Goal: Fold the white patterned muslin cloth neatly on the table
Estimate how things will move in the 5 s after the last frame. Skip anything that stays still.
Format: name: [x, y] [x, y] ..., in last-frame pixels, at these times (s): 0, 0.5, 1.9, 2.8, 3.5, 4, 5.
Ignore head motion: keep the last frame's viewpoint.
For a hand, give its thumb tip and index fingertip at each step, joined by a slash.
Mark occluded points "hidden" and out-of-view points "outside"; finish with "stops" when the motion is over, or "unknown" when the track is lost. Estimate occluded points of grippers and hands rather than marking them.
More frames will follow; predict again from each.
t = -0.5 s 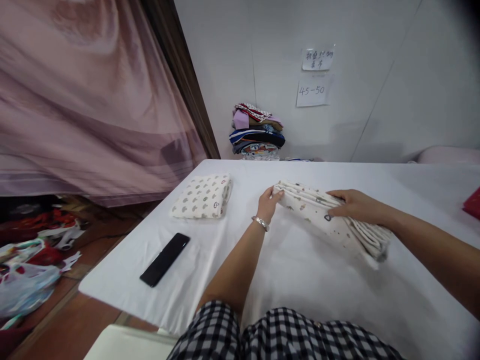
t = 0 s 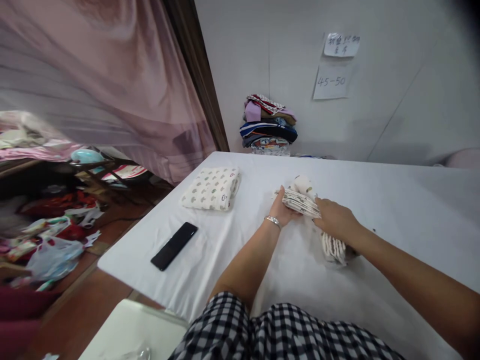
white patterned muslin cloth: [309, 208] [323, 225] [321, 210] [322, 210] [321, 211] [321, 214] [319, 216]
left hand: [280, 187]/[300, 193] [286, 195]/[289, 197] [305, 239]/[302, 241] [311, 251]/[308, 252] [316, 261]/[311, 257] [313, 255]/[313, 255] [311, 254]/[308, 253]
right hand: [317, 218]/[315, 209] [332, 208]/[337, 196] [323, 248]/[315, 246] [322, 247]/[317, 248] [320, 245]/[318, 248] [319, 259]/[315, 251] [318, 260]/[314, 251]

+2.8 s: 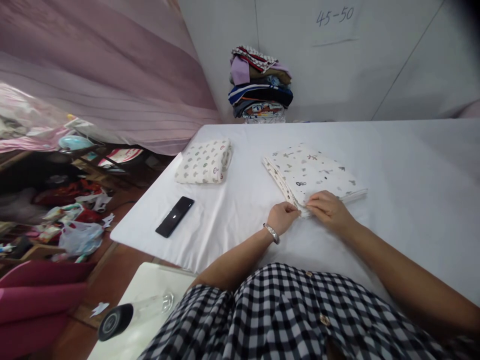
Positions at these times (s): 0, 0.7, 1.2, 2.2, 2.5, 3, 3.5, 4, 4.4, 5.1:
right hand: [309, 207]/[304, 209] [307, 206]/[306, 209] [306, 218]/[303, 212] [305, 219]/[302, 212] [305, 215]/[304, 211] [303, 219]/[301, 212] [308, 211]/[309, 207] [309, 208]/[310, 206] [310, 205]/[311, 203] [307, 210]/[307, 206]

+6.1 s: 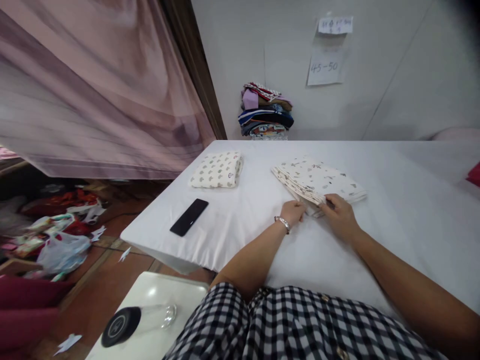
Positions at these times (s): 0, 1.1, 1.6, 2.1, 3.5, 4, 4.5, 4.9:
left hand: [308, 208]/[306, 212] [315, 206]/[309, 210] [318, 205]/[308, 210] [314, 209]/[314, 210] [281, 163]/[285, 162] unknown
right hand: [321, 205]/[321, 203] [322, 204]/[319, 199] [321, 211]/[316, 199] [332, 191]/[327, 185] [327, 200]/[317, 197] [324, 207]/[313, 208] [324, 209]/[314, 209] [320, 210]/[312, 210]

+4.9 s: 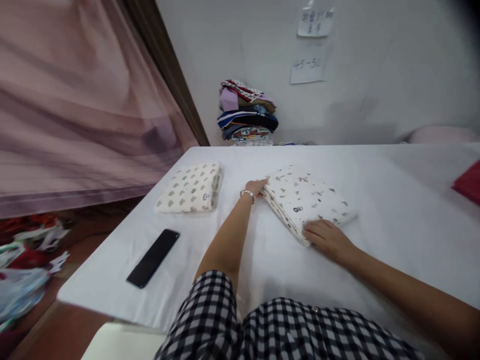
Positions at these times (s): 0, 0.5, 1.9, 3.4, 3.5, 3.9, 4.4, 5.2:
right hand: [312, 238]/[302, 237] [318, 241]/[303, 235] [278, 208]/[273, 198] [289, 237]/[283, 215] stops

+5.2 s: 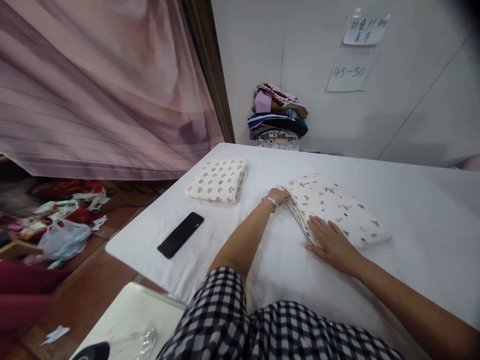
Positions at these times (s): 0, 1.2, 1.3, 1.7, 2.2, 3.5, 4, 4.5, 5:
white patterned muslin cloth: [331, 208] [329, 206] [329, 207] [331, 208] [333, 211] [325, 213] [322, 202] [321, 200] [325, 199]
left hand: [290, 196]/[285, 200] [291, 203]/[286, 208] [289, 202]/[286, 207] [306, 206]/[303, 196] [295, 193]/[291, 185] [287, 187]/[281, 185] [291, 169]/[283, 164] [286, 188]/[282, 184] [306, 228]/[302, 229]

